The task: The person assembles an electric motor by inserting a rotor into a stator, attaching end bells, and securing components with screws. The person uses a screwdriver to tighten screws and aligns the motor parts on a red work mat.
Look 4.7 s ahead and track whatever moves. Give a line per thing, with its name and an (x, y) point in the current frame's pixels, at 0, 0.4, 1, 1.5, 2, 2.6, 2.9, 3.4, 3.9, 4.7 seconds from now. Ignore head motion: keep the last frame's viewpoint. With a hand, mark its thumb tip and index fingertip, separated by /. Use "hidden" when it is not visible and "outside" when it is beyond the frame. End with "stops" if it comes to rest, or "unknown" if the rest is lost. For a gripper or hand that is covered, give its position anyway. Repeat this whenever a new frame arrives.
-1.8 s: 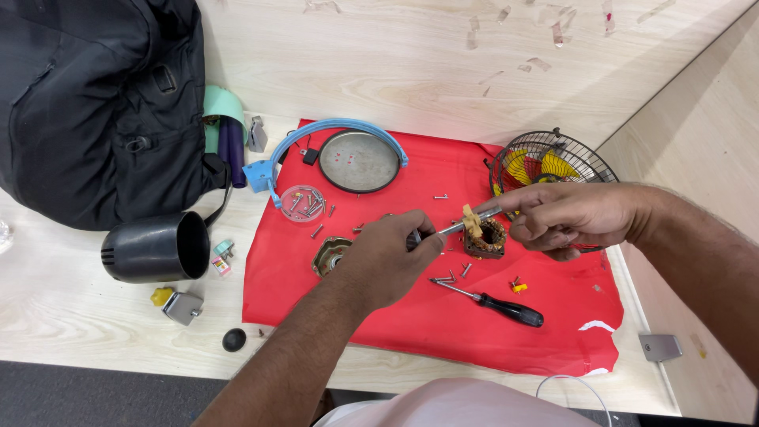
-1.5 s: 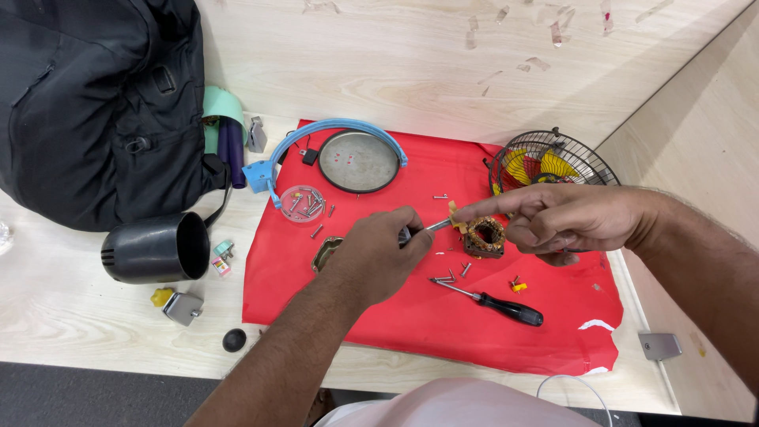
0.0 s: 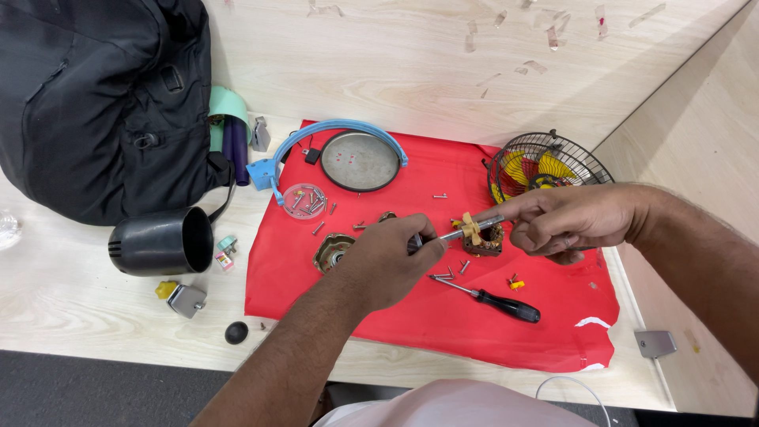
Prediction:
metal rotor with steel shaft: (434, 240) (428, 243) (426, 243) (422, 234) (422, 231) (422, 228) (433, 248) (426, 230) (413, 219) (422, 229)
small tan plastic impeller: (470, 229) (462, 234) (460, 237) (453, 222) (453, 219) (454, 217) (468, 242) (460, 218) (440, 202) (453, 215)
left hand: (441, 248)/(428, 253) (433, 249)/(419, 252) (432, 250)/(417, 254) (428, 241)/(415, 245) (431, 236)/(416, 238) (430, 233)/(416, 234) (442, 255)/(425, 256) (436, 235)/(424, 242) (422, 222)/(409, 233) (431, 233)/(420, 241)
right hand: (535, 241)/(468, 227) (531, 246)/(456, 226) (531, 244)/(461, 222) (537, 252)/(457, 232) (532, 259)/(463, 243) (533, 255)/(463, 238) (524, 244)/(467, 228) (520, 247)/(465, 226) (479, 240)/(448, 222) (534, 256)/(466, 229)

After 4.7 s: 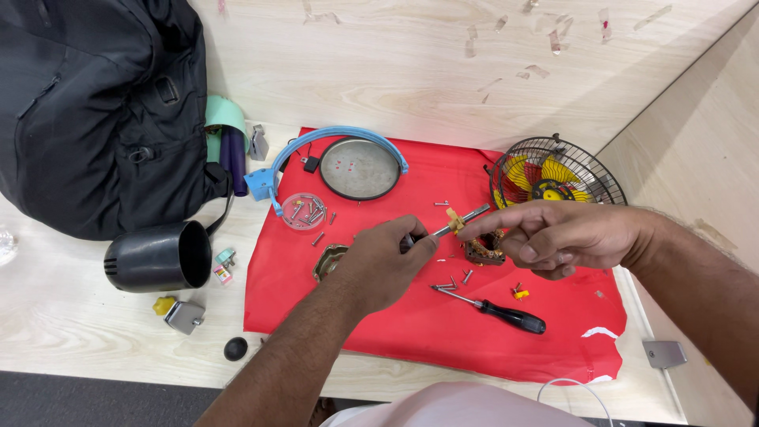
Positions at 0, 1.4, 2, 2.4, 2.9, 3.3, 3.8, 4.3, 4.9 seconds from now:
metal rotor with steel shaft: (423, 238) (409, 254) (412, 258) (416, 253) (421, 267) (415, 251) (418, 258) (420, 263) (420, 266)
small tan plastic impeller: (455, 223) (438, 245) (442, 248) (448, 239) (456, 257) (444, 238) (447, 249) (450, 255) (447, 258)
left hand: (433, 243)/(422, 250) (419, 259)/(405, 269) (423, 265)/(409, 270) (431, 256)/(418, 268) (437, 272)/(419, 284) (428, 255)/(416, 263) (435, 262)/(422, 275) (438, 269)/(423, 281) (439, 268)/(422, 281)
right hand: (538, 265)/(468, 237) (527, 261)/(444, 235) (531, 266)/(456, 246) (533, 275)/(463, 265) (514, 272)/(459, 245) (504, 263)/(462, 257) (530, 283)/(463, 266) (538, 286)/(464, 265) (541, 291)/(463, 268)

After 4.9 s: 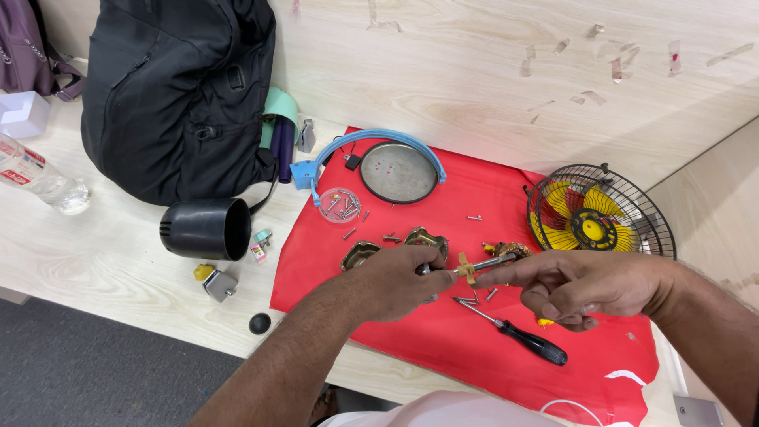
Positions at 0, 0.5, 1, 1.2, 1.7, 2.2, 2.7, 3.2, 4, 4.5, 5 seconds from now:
metal rotor with steel shaft: (438, 273) (437, 278) (436, 278) (439, 285) (437, 280) (444, 279) (455, 290) (457, 301) (458, 300) (454, 286) (454, 284)
small tan plastic impeller: (466, 269) (465, 275) (460, 276) (467, 285) (462, 279) (469, 276) (483, 292) (484, 306) (486, 304) (479, 288) (481, 287)
left hand: (456, 278)/(438, 288) (457, 284)/(444, 292) (450, 283)/(436, 288) (458, 293)/(442, 298) (451, 286)/(438, 295) (456, 287)/(439, 295) (458, 299)/(445, 307) (462, 329)/(470, 317) (457, 324)/(467, 316) (466, 292)/(453, 297) (468, 289)/(457, 294)
right hand: (558, 318)/(482, 282) (554, 311)/(486, 277) (549, 314)/(469, 268) (543, 309)/(477, 272) (552, 307)/(480, 266) (556, 323)/(487, 293) (562, 332)/(497, 296) (554, 339)/(495, 299) (555, 331)/(500, 296) (552, 326)/(493, 283) (563, 337)/(499, 298)

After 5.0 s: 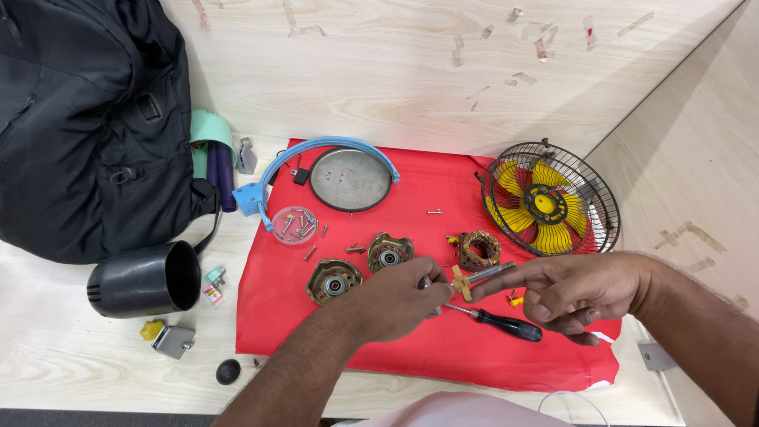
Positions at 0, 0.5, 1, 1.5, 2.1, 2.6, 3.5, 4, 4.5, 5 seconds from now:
metal rotor with steel shaft: (434, 287) (440, 302) (431, 292) (440, 305) (438, 299) (434, 299) (429, 292) stops
small tan plastic impeller: (460, 283) (468, 302) (454, 285) (466, 306) (461, 301) (462, 296) (452, 287) stops
left hand: (449, 290)/(438, 295) (455, 312)/(444, 307) (444, 296)/(443, 285) (454, 314)/(446, 295) (446, 310)/(433, 287) (450, 305)/(450, 285) (443, 293)/(426, 293) (447, 296)/(429, 299) stops
right hand: (545, 319)/(478, 291) (552, 319)/(475, 292) (541, 323)/(474, 294) (536, 315)/(484, 298) (546, 319)/(472, 286) (531, 300)/(486, 299) (464, 291)/(464, 294) (460, 285)/(458, 283) (460, 291)/(457, 288) (461, 297)/(452, 289)

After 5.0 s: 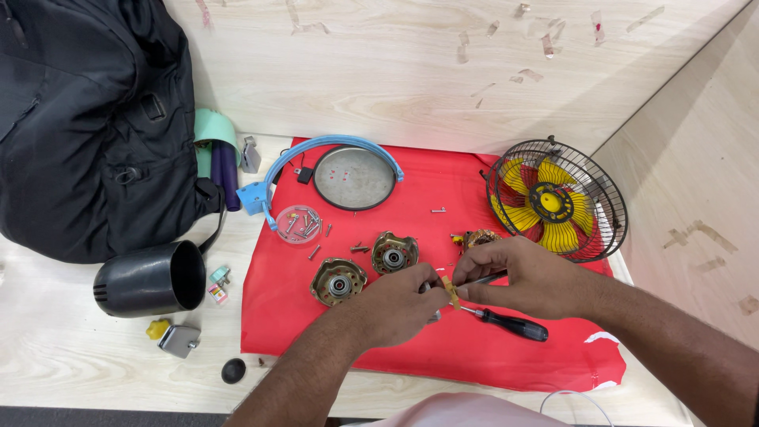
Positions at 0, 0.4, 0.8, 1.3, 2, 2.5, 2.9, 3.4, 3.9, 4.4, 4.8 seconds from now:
metal rotor with steel shaft: (434, 292) (435, 292) (435, 296) (436, 297) (436, 288) (436, 288) (436, 286) (441, 288) (437, 274) stops
small tan plastic impeller: (451, 291) (452, 291) (453, 290) (458, 293) (451, 285) (450, 286) (449, 283) (456, 288) (450, 273) stops
left hand: (448, 296)/(435, 297) (447, 295)/(435, 297) (454, 323)/(426, 284) (451, 325)/(429, 287) (451, 317)/(429, 279) (455, 318)/(431, 280) (455, 312)/(431, 280) (457, 317)/(430, 278) (457, 304)/(431, 266) (458, 303)/(429, 271) (463, 301)/(432, 275)
right hand: (465, 297)/(456, 289) (466, 298)/(455, 289) (470, 302)/(459, 286) (472, 299)/(466, 285) (463, 291)/(462, 289) (454, 285)/(454, 288) (460, 297)/(446, 278) (449, 280)/(459, 280) (463, 288)/(452, 272) (461, 295)/(445, 269) (461, 287)/(449, 276)

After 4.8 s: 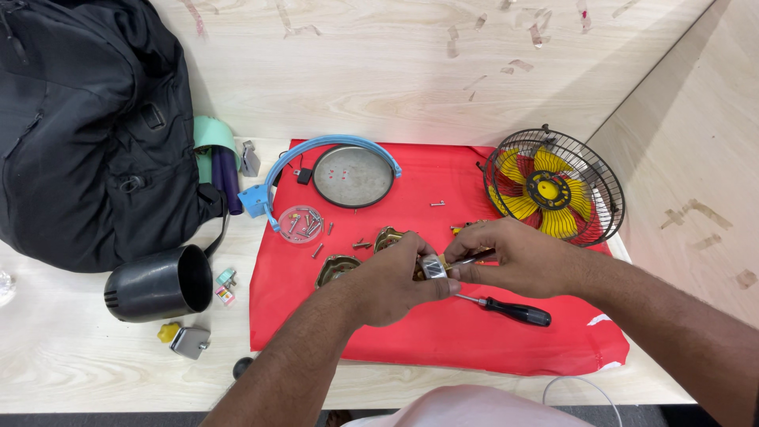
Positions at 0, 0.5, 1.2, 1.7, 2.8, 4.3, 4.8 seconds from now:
metal rotor with steel shaft: (434, 268) (430, 263) (433, 267) (429, 271) (386, 267) (415, 268) (429, 267)
small tan plastic impeller: (445, 264) (441, 262) (446, 266) (441, 270) (392, 267) (417, 263) (428, 262)
left hand: (459, 290)/(430, 267) (456, 280)/(426, 268) (452, 293)/(427, 265) (448, 297)/(427, 267) (402, 282)/(382, 260) (422, 287)/(400, 259) (420, 283)/(401, 255)
right hand: (457, 277)/(446, 268) (454, 284)/(440, 260) (449, 261)/(461, 274) (448, 268)/(446, 278) (473, 231)/(462, 237) (415, 268)/(406, 246) (426, 264)/(421, 265)

